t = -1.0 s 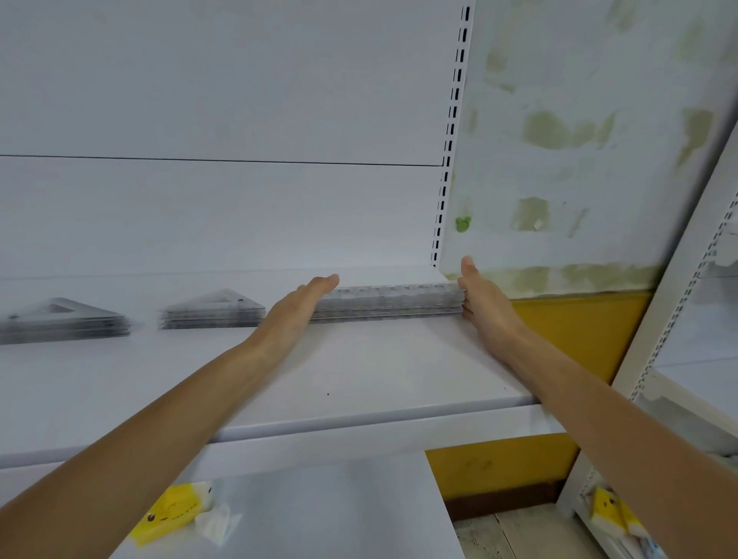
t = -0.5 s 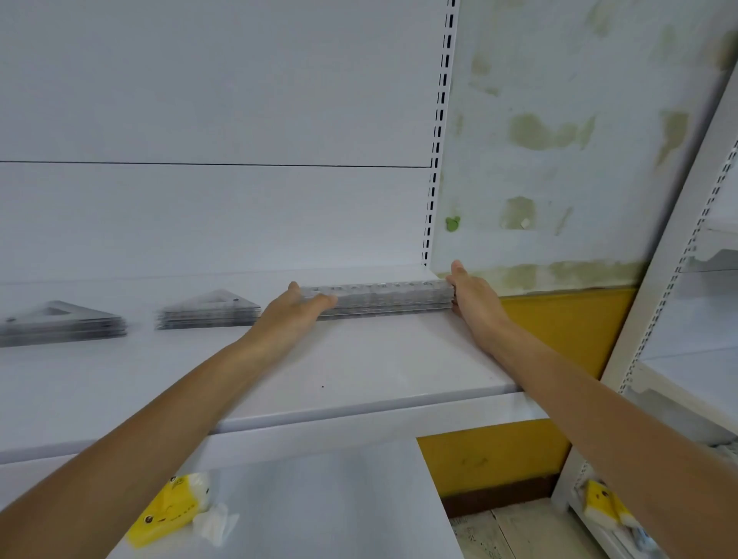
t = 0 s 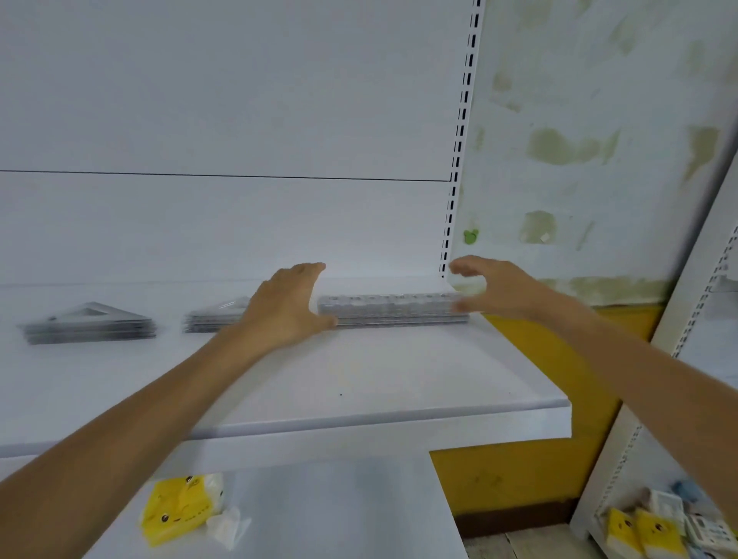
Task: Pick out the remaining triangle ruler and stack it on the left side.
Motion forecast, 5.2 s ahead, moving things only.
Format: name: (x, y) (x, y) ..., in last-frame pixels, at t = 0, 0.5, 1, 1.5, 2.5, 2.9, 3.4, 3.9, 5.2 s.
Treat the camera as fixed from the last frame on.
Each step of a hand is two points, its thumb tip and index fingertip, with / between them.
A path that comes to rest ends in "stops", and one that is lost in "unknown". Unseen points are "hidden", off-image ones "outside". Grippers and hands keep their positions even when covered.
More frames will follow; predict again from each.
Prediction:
left hand: (338, 315)/(322, 257) (337, 327)/(334, 297) (338, 323)/(321, 310) (354, 320)/(342, 296) (342, 326)/(339, 300) (350, 326)/(337, 301) (348, 314)/(337, 304) (350, 313)/(339, 300) (334, 262)/(325, 271)
right hand: (447, 308)/(446, 269) (453, 327)/(442, 302) (453, 326)/(442, 304) (452, 324)/(438, 293) (430, 326)/(421, 291) (424, 328)/(416, 293) (389, 314)/(415, 304) (390, 315)/(391, 305) (467, 254)/(453, 282)

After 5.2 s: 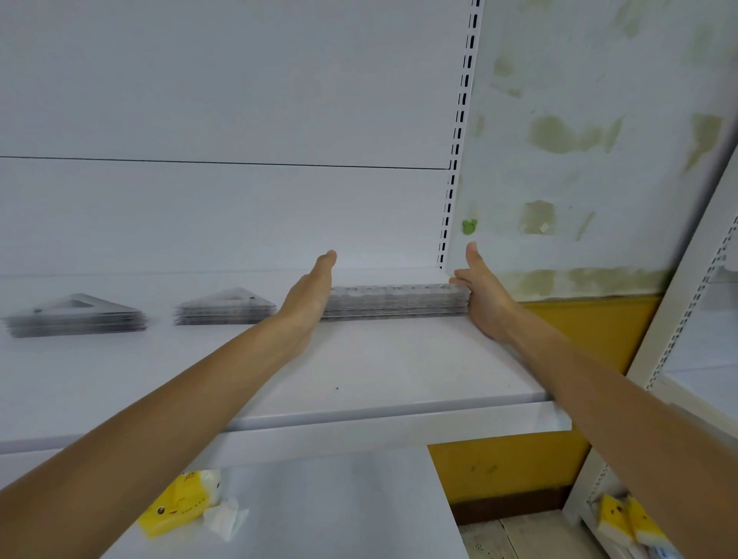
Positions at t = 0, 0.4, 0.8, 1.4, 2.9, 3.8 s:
stack of clear straight rulers: (394, 301) (391, 301) (390, 301) (392, 300) (379, 302) (376, 304)
left hand: (330, 252)/(321, 261) (333, 255)/(319, 266) (363, 283)/(332, 248) (354, 307)/(343, 276) (180, 308)/(175, 275) (73, 329)/(69, 295)
right hand: (467, 244)/(452, 272) (453, 249)/(446, 276) (430, 268)/(440, 255) (429, 310)/(422, 278) (343, 320)/(340, 286) (344, 322)/(344, 296)

